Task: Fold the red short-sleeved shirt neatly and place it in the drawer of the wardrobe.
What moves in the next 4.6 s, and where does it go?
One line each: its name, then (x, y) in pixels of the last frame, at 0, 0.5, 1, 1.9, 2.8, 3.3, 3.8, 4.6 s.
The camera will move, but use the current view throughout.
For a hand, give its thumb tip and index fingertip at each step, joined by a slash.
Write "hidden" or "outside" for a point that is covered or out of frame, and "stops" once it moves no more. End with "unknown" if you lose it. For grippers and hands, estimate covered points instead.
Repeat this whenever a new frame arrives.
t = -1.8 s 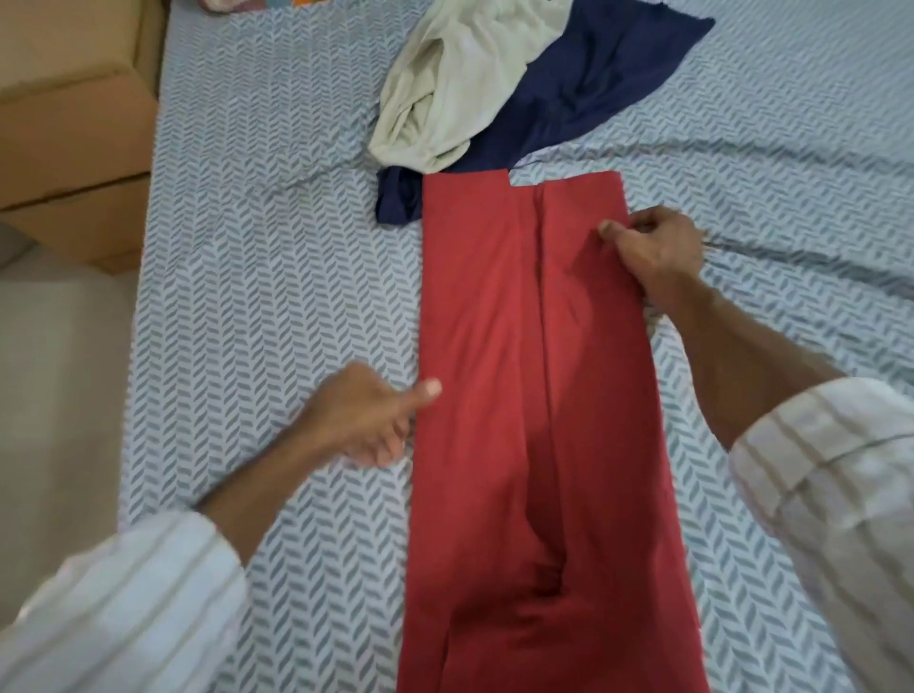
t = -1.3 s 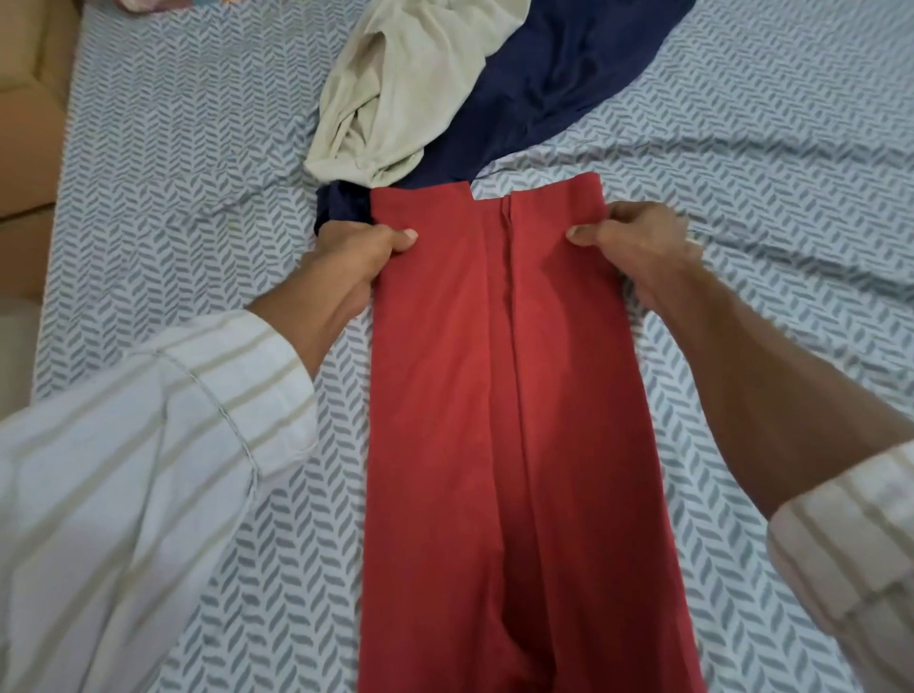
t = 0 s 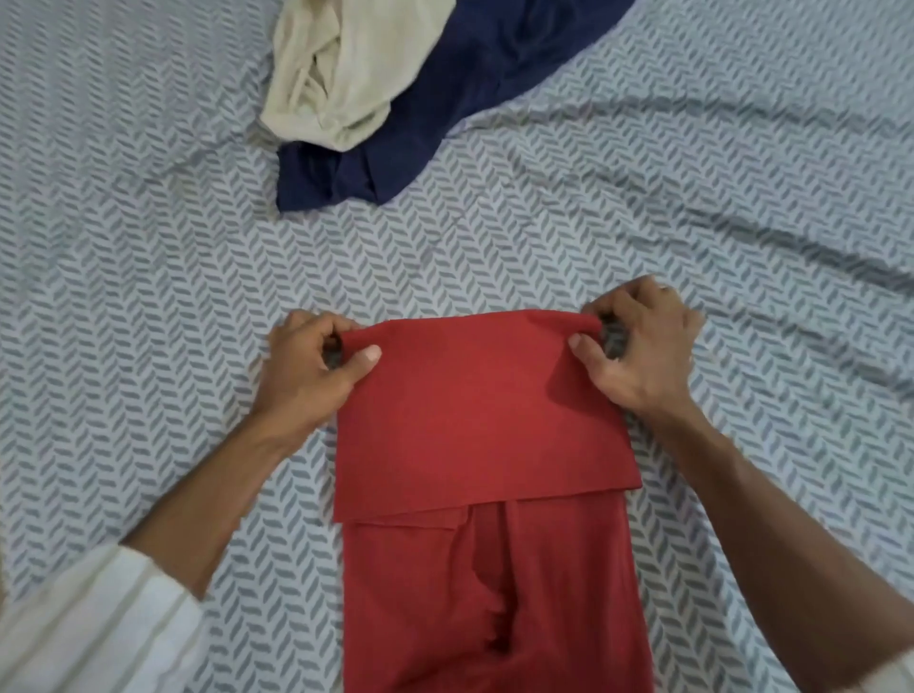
red polo shirt: (491, 529) (488, 647) outside outside outside outside outside outside
left hand: (379, 352)/(371, 343) (327, 451)/(309, 416) outside outside/(444, 691) outside outside outside outside
right hand: (572, 337)/(588, 318) (657, 429)/(673, 383) outside outside/(576, 654) outside outside outside outside

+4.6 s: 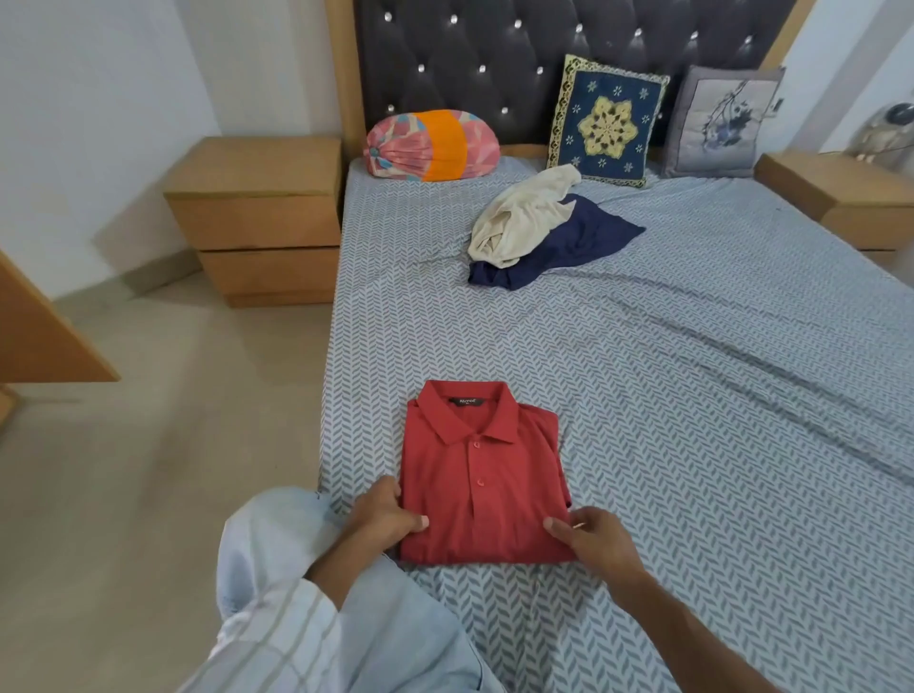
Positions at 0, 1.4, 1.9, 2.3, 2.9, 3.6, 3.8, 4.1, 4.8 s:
red polo shirt: (481, 479) (486, 485) (487, 483) (488, 480) (473, 474) (239, 434) (199, 446) (182, 425) outside
left hand: (429, 524)/(404, 500) (409, 393)/(406, 409) (428, 415)/(407, 435) (441, 457)/(434, 456) (415, 437)/(420, 421) (152, 428)/(132, 383) (111, 438)/(99, 393) (111, 422)/(111, 391) outside
right hand: (546, 523)/(563, 532) (527, 427)/(524, 423) (528, 422)/(563, 418) (519, 454)/(538, 461) (513, 430)/(511, 422) (288, 382)/(281, 347) (248, 410)/(240, 366) (221, 398)/(222, 363) outside

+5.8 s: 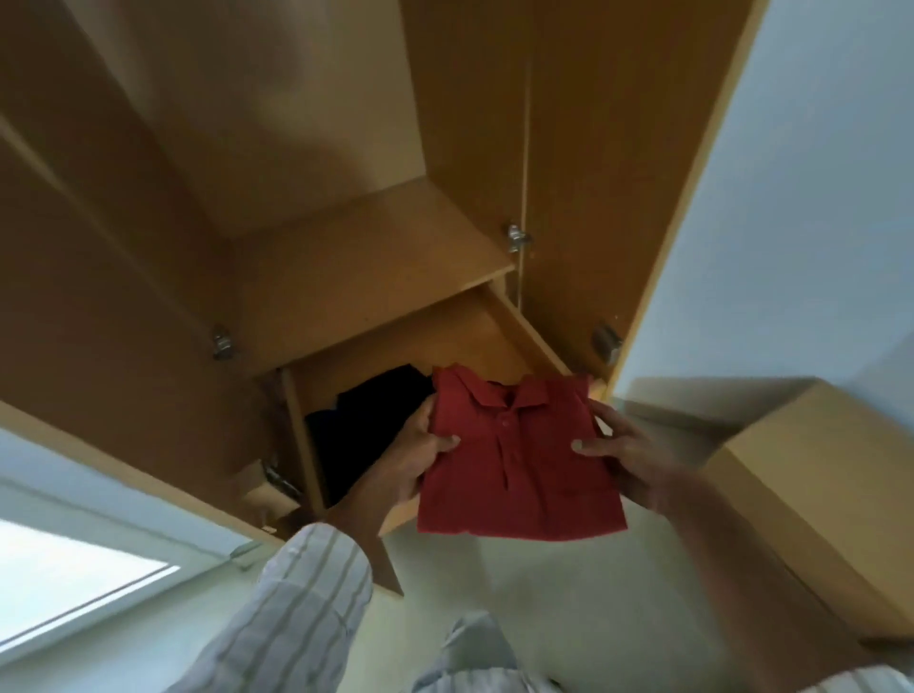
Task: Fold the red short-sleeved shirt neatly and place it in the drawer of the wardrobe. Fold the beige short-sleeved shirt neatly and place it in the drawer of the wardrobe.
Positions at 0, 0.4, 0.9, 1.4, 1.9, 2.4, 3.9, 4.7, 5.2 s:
red polo shirt: (516, 456) (414, 388) (391, 420) (391, 423) (379, 420) (379, 420) hidden hidden hidden
left hand: (462, 439)/(457, 394) (367, 380)/(351, 354) (365, 459)/(319, 438) (352, 457)/(329, 450) (391, 457)/(374, 411) (586, 590)/(586, 538) outside outside outside
right hand: (568, 453)/(565, 403) (445, 369)/(444, 338) (439, 429)/(448, 402) (439, 442)/(449, 415) (471, 414)/(464, 406) (657, 669)/(648, 628) outside outside outside

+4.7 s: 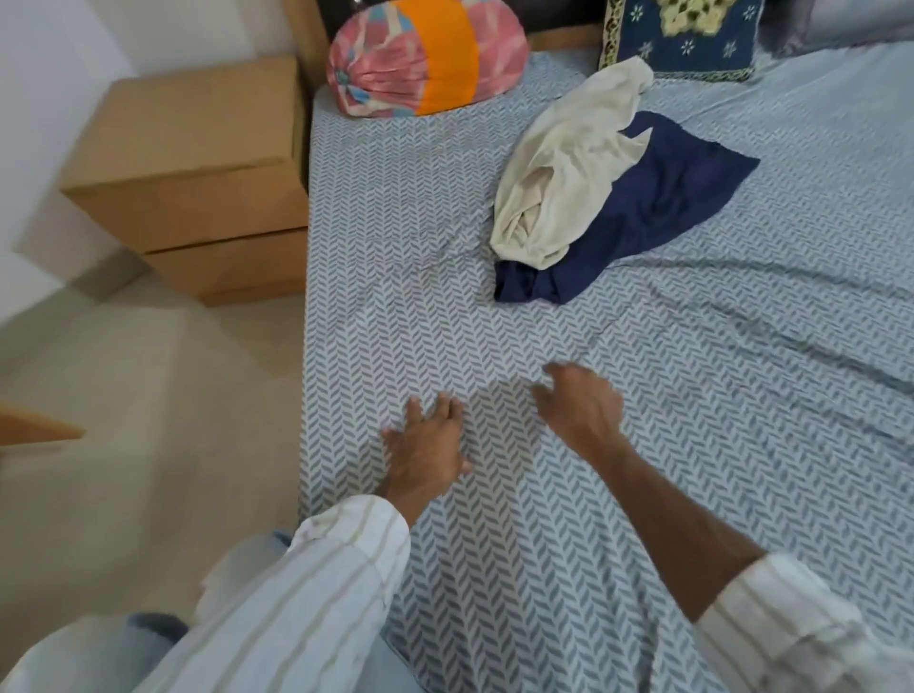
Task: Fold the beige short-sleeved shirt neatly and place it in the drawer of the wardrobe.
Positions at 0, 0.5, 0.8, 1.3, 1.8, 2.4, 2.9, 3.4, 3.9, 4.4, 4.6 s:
beige short-sleeved shirt: (564, 169) (563, 165) (575, 179) (577, 275) (524, 395) (538, 369) (565, 435) (544, 402) (674, 344) (708, 117) (624, 217)
left hand: (469, 462)/(455, 396) (465, 428)/(455, 367) (464, 411)/(453, 362) (500, 385)/(521, 383) (382, 248)/(506, 304) (305, 370)/(339, 356) (561, 473)/(558, 467) (470, 410)/(501, 374) (467, 445)/(447, 426) unknown
right hand: (536, 383)/(546, 374) (535, 251)/(535, 250) (547, 256)/(551, 265) (512, 319)/(520, 325) (527, 381)/(608, 454) (784, 409)/(731, 456) (545, 371)/(496, 374) (584, 375)/(595, 394) outside unknown

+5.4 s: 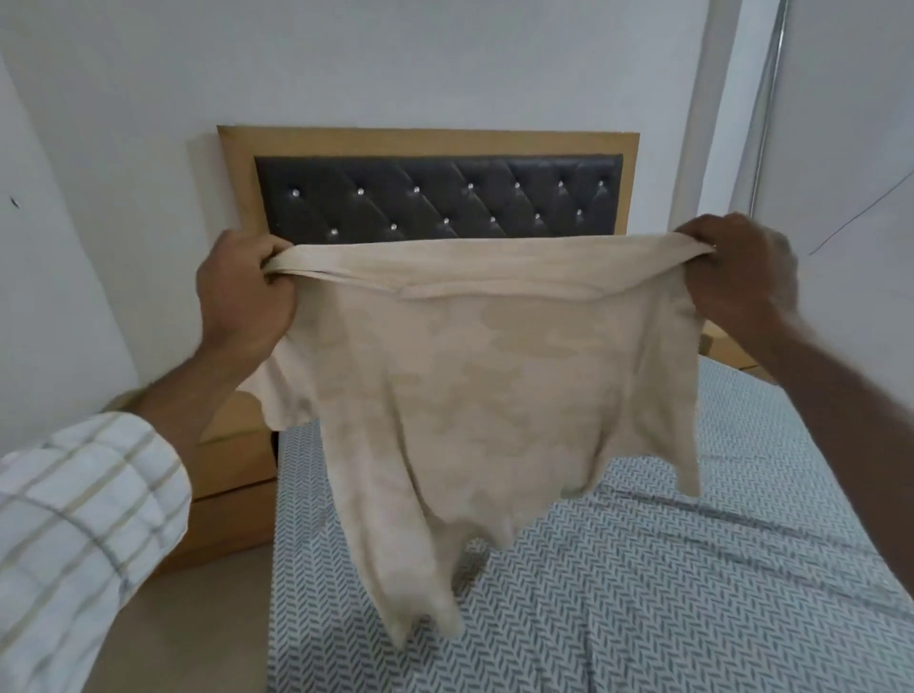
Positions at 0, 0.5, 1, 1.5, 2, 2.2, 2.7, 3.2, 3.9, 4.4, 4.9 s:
beige short-sleeved shirt: (478, 400) (479, 528) (470, 281) (497, 408) (512, 602) (511, 650) (505, 661) (508, 660) (527, 636) (563, 596) (589, 572)
left hand: (275, 278)/(299, 258) (362, 435)/(365, 429) (335, 171)/(339, 153) (370, 448)/(390, 440) outside outside outside outside outside (690, 599)/(675, 604) (717, 637)/(725, 636)
right hand: (701, 254)/(671, 235) (614, 421)/(606, 422) (622, 179)/(612, 150) (653, 440)/(636, 426) outside outside outside outside (809, 692)/outside (796, 691)/outside outside

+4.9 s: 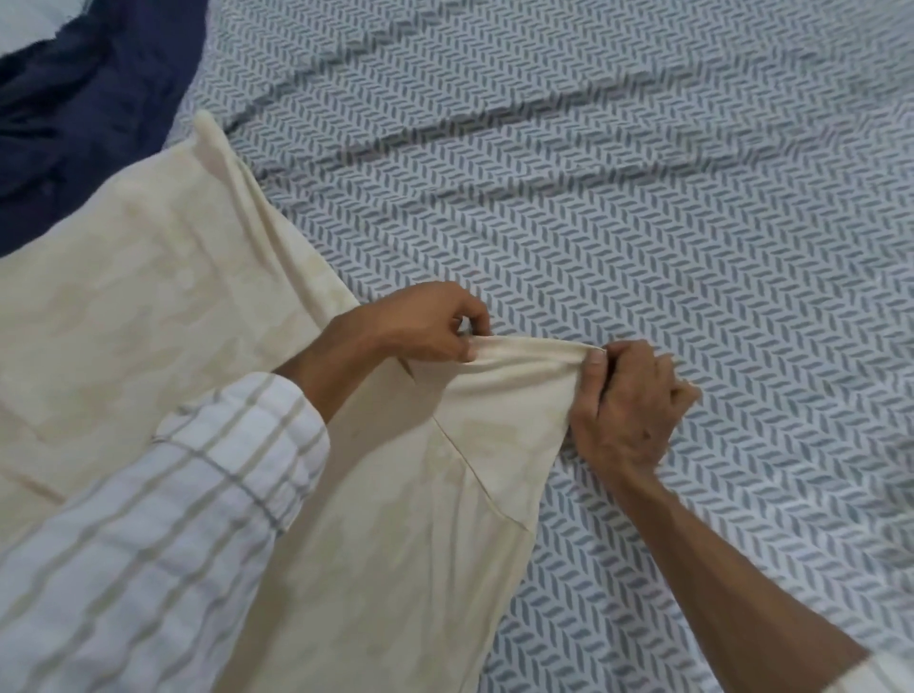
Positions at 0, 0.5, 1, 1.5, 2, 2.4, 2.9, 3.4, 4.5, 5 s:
beige short-sleeved shirt: (243, 400) (240, 404) (228, 422) (187, 546) (197, 550) (157, 642) outside outside (97, 645) (86, 592)
left hand: (478, 346)/(488, 338) (474, 334)/(471, 330) (465, 326)/(469, 290) outside/(461, 635) outside outside outside outside outside (17, 612)/outside
right hand: (606, 349)/(608, 365) (605, 351)/(615, 361) (595, 350)/(611, 356) (556, 373)/(591, 387) (552, 426)/(582, 429) (307, 648)/(285, 617) outside outside outside outside

